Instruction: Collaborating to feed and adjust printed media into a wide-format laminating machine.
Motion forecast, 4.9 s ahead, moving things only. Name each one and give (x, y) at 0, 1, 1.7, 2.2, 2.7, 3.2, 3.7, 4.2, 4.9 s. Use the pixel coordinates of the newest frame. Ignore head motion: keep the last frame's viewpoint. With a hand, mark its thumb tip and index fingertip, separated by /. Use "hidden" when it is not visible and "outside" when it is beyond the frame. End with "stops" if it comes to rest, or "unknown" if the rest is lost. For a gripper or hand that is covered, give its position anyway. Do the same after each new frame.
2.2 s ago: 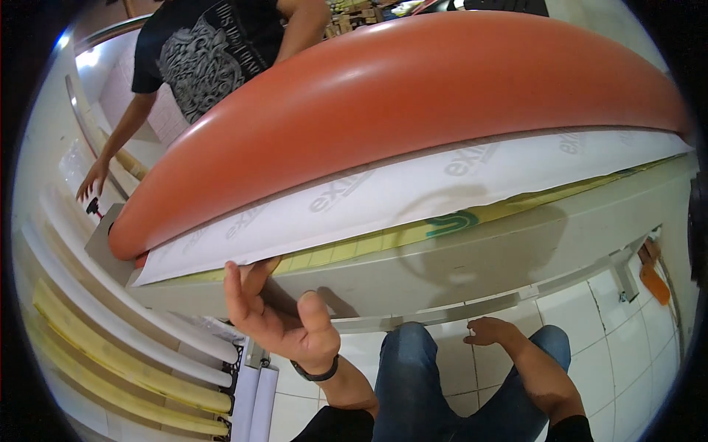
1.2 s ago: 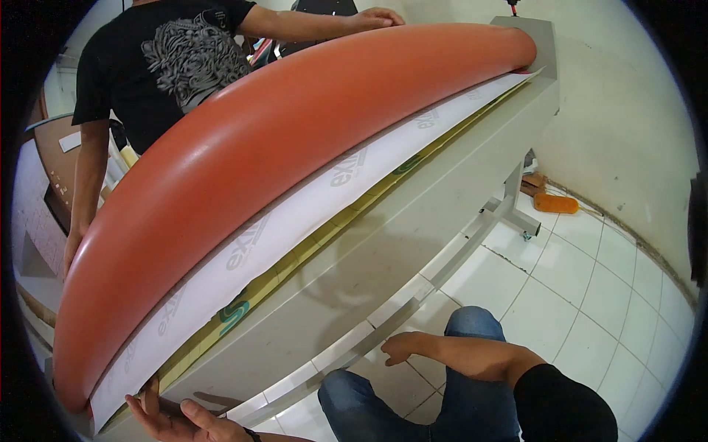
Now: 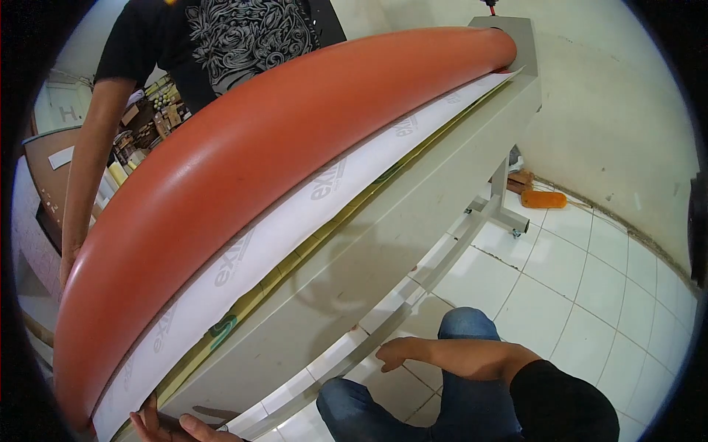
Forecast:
black-and-white printed vinyl sheet: (277, 228) (273, 231) (272, 231) (279, 230) (234, 263) (188, 238) (112, 331) (147, 297) (166, 256)
yellow-backed laminating film: (288, 265) (288, 265) (288, 265) (288, 265) (288, 265) (288, 265) (288, 265) (241, 359) (239, 339)
left hand: (180, 417)/(130, 417) (181, 421)/(137, 415) (180, 420)/(137, 414) (175, 418)/(137, 412) (162, 388)/(110, 372) (206, 318)/(118, 296) (213, 341)/(138, 299) (259, 370)/(213, 345) (172, 383)/(156, 372)
right hand: (384, 369)/(391, 360) (384, 371)/(388, 360) (384, 372)/(388, 360) (378, 373)/(379, 361) (368, 388)/(338, 370) (407, 156)/(384, 105) (287, 180)/(249, 74) (306, 166)/(242, 90) (290, 161)/(251, 132)

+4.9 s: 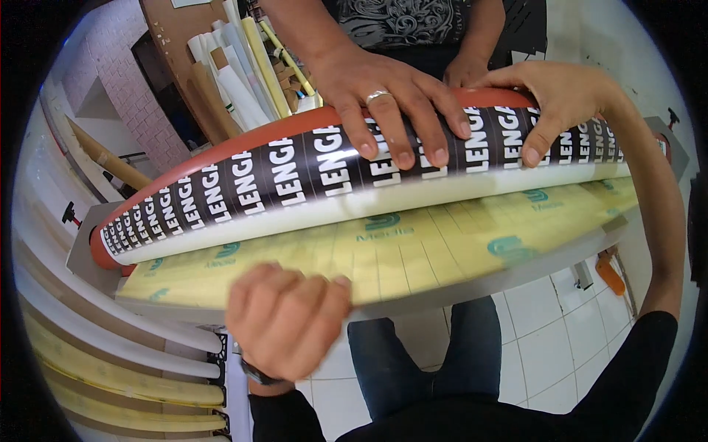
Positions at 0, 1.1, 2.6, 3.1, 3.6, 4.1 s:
black-and-white printed vinyl sheet: (371, 160) (385, 171) stops
yellow-backed laminating film: (382, 254) (376, 175) (362, 249) (336, 183) (391, 229) (399, 238)
left hand: (341, 286)/(341, 277) (329, 168)/(285, 164) (292, 284)/(240, 251) (242, 198)/(219, 192) (253, 270)/(235, 272) (359, 270)/(354, 234)
right hand: (534, 173)/(488, 101) (499, 201)/(478, 152) (497, 247)/(485, 206) (456, 230)/(426, 203) (469, 275)/(446, 234) (460, 304)/(445, 257)

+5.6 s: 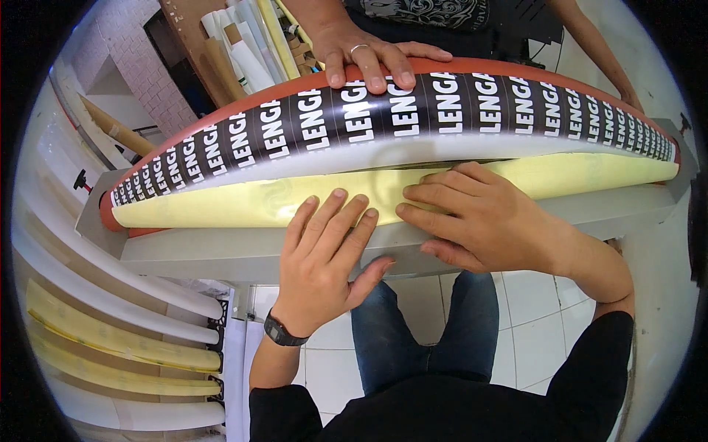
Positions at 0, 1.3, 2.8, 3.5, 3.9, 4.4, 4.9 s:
black-and-white printed vinyl sheet: (376, 124) (381, 128) (369, 139) (346, 121) stops
yellow-backed laminating film: (382, 194) (383, 194) (384, 207) (358, 212) (352, 209) (349, 210) (322, 215)
left hand: (382, 257)/(372, 216) (387, 250)/(368, 214) (379, 268)/(366, 236) (379, 261)/(365, 234) (378, 257)/(369, 236) (366, 259)/(349, 237) (264, 261)/(250, 227)
right hand: (432, 244)/(418, 213) (487, 145)/(460, 69) (489, 139)/(459, 84) (477, 156)/(435, 82) (426, 271)/(408, 252) (420, 271)/(399, 247) (393, 275)/(363, 248)

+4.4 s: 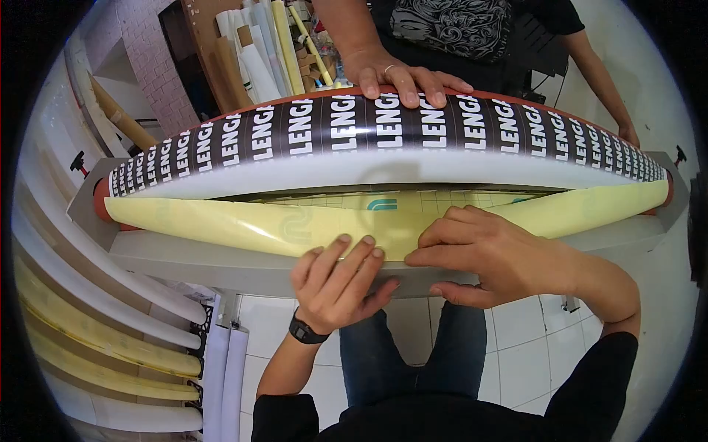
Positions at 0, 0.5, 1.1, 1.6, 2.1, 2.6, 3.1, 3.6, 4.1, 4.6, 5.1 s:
yellow-backed laminating film: (376, 223) (349, 226) (300, 227) (260, 228) (227, 221) (187, 222) (262, 237) (218, 235) (279, 201) (389, 226) (442, 224)
left hand: (386, 274)/(372, 251) (280, 269)/(266, 232) (272, 266)/(264, 236) (190, 260)/(186, 232) (180, 256)/(179, 232) (156, 250)/(159, 233) (137, 251)/(142, 234) (131, 261)/(129, 236) (138, 254)/(139, 241) (162, 256)/(147, 237) (363, 314)/(392, 261)
right hand: (443, 287)/(425, 262) (418, 290)/(390, 262) (349, 289)/(308, 259) (307, 287)/(266, 259) (255, 280)/(219, 257) (214, 275)/(185, 254) (181, 271)/(164, 248) (153, 273)/(143, 241) (216, 279)/(198, 255) (492, 286)/(479, 246) (495, 291)/(490, 247)

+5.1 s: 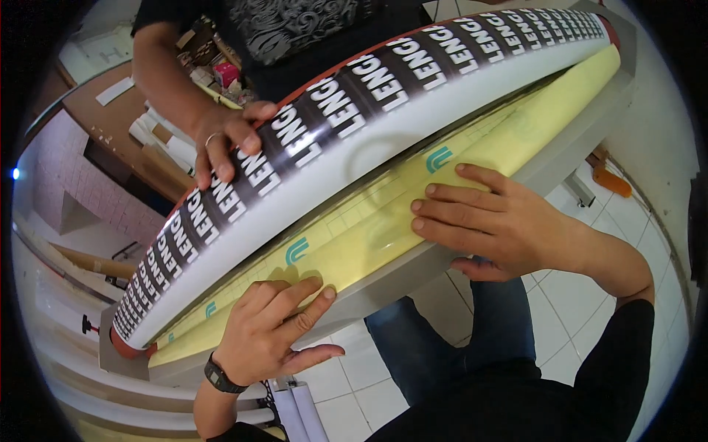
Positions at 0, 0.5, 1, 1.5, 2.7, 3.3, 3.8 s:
yellow-backed laminating film: (360, 230) (409, 195) (437, 177) (446, 156) (439, 135) (468, 113) (506, 87)
left hand: (336, 349)/(328, 294) (388, 334)/(399, 256) (418, 319)/(432, 233) (448, 313)/(466, 196) unknown
right hand: (465, 257)/(422, 223) (503, 204)/(494, 152) (495, 206)/(491, 156) (569, 135)/(567, 91) (590, 76)/(586, 77) (587, 75)/(584, 70) (591, 68)/(589, 62)

